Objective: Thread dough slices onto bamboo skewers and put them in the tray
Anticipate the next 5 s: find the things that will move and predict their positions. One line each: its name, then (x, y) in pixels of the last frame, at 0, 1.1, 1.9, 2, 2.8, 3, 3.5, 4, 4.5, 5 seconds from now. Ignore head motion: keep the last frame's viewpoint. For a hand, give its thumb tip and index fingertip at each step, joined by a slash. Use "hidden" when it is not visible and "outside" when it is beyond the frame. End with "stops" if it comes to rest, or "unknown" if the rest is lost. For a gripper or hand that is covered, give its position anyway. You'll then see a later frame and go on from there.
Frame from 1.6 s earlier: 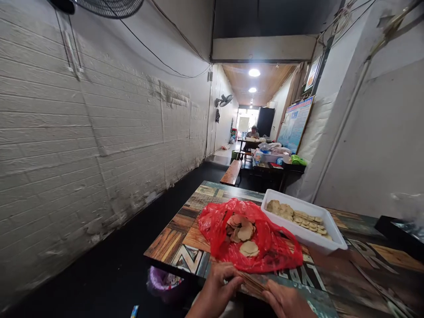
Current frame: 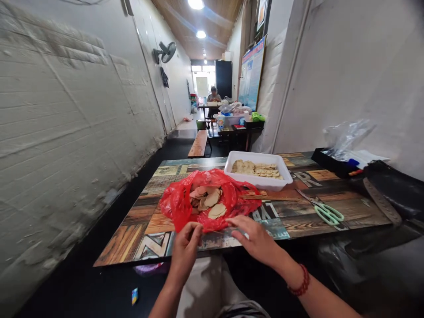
single bamboo skewer: (231, 228) (245, 215) (251, 217) (251, 216) (247, 212) (246, 212) (243, 212) stops
pale round dough slice: (212, 198) (212, 198) (215, 199) (216, 199) (221, 186) (219, 187) stops
left hand: (203, 226)/(203, 233) (216, 217)/(215, 211) (216, 208)/(218, 209) (215, 208)/(218, 209) (220, 184)/(216, 186) (217, 183)/(214, 186) (216, 186)/(214, 186) stops
right hand: (233, 231)/(226, 221) (225, 196)/(227, 202) (227, 197)/(229, 202) (228, 197)/(228, 202) (230, 194)/(224, 194) (229, 196)/(223, 195) stops

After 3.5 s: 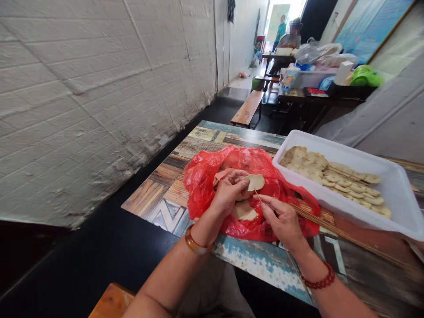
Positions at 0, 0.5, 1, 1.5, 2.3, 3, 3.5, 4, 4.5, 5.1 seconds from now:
left hand: (252, 181)/(248, 178) (251, 181)/(248, 177) (252, 183)/(248, 178) (253, 183)/(252, 181) (253, 183)/(251, 181) (260, 186)/(257, 185) (255, 184)/(250, 181) stops

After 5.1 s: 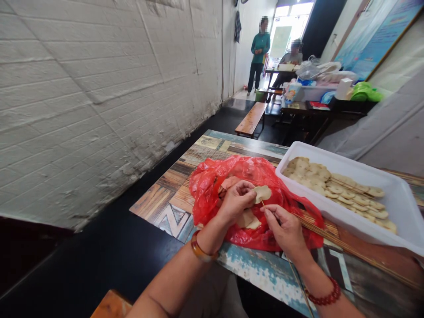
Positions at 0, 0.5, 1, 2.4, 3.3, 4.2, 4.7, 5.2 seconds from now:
single bamboo skewer: (284, 246) (284, 245) (283, 245) (283, 247) (278, 245) (278, 243) (293, 251) (293, 250)
pale round dough slice: (262, 193) (261, 193) (259, 192) (264, 196) (257, 190) (263, 198) (270, 196) (268, 197)
left hand: (259, 193)/(254, 191) (260, 194)/(254, 191) (256, 192)/(252, 189) (264, 197)/(257, 195) (255, 188)/(259, 190) (263, 197)/(266, 202) (247, 184)/(252, 182) (243, 206)/(245, 204)
right hand: (265, 211)/(260, 212) (265, 211)/(260, 213) (265, 211)/(260, 214) (266, 211)/(262, 215) (262, 211)/(258, 215) (263, 211)/(262, 220) (274, 206)/(270, 210) (273, 210)/(269, 215)

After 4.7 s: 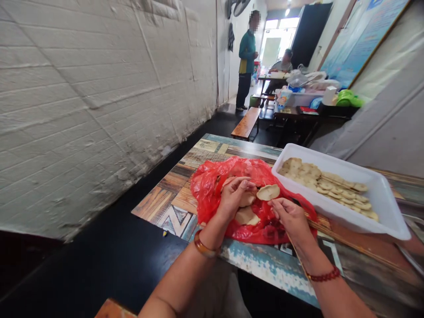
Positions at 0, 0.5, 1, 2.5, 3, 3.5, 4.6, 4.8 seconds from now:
single bamboo skewer: (290, 241) (290, 240) (291, 243) (287, 238) (284, 228) (286, 232) (283, 230) (282, 230)
pale round dough slice: hidden hidden hidden (251, 194) (254, 182) (251, 177) stops
left hand: (247, 181)/(251, 180) (244, 203)/(245, 201) (241, 202)/(242, 199) (249, 192)/(247, 196) (258, 185)/(252, 185) (252, 179)/(249, 178) stops
right hand: (272, 201)/(269, 206) (271, 204)/(268, 210) (270, 206)/(265, 211) (269, 204)/(264, 211) (273, 201)/(266, 208) (270, 203)/(266, 207) (267, 205)/(263, 212) (266, 206)/(263, 212)

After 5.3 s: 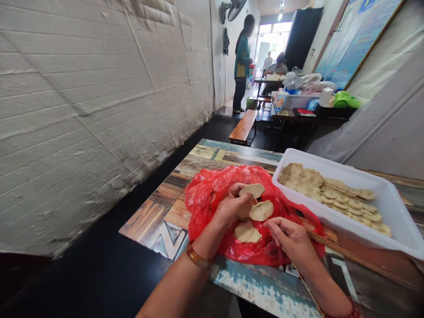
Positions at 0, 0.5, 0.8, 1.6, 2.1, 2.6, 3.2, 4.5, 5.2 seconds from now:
pale round dough slice: (252, 191) (253, 194) (250, 190) (252, 192) (253, 194) (255, 194) (254, 196) (259, 200) (258, 199)

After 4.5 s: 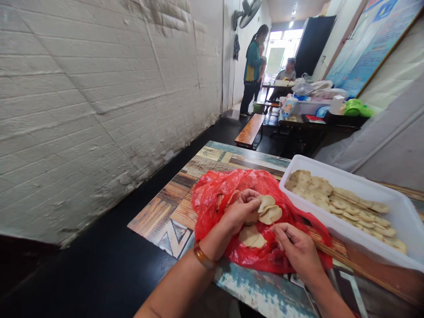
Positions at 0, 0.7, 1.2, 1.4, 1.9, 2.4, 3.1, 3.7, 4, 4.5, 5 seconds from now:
right hand: (276, 228)/(273, 237) (274, 228)/(268, 232) (274, 229)/(266, 223) (274, 230)/(267, 222) (274, 230)/(267, 221) (274, 229)/(268, 224) (275, 229)/(268, 224) (274, 228)/(271, 236) (274, 228)/(271, 237) (273, 227)/(273, 239) (274, 226)/(270, 236)

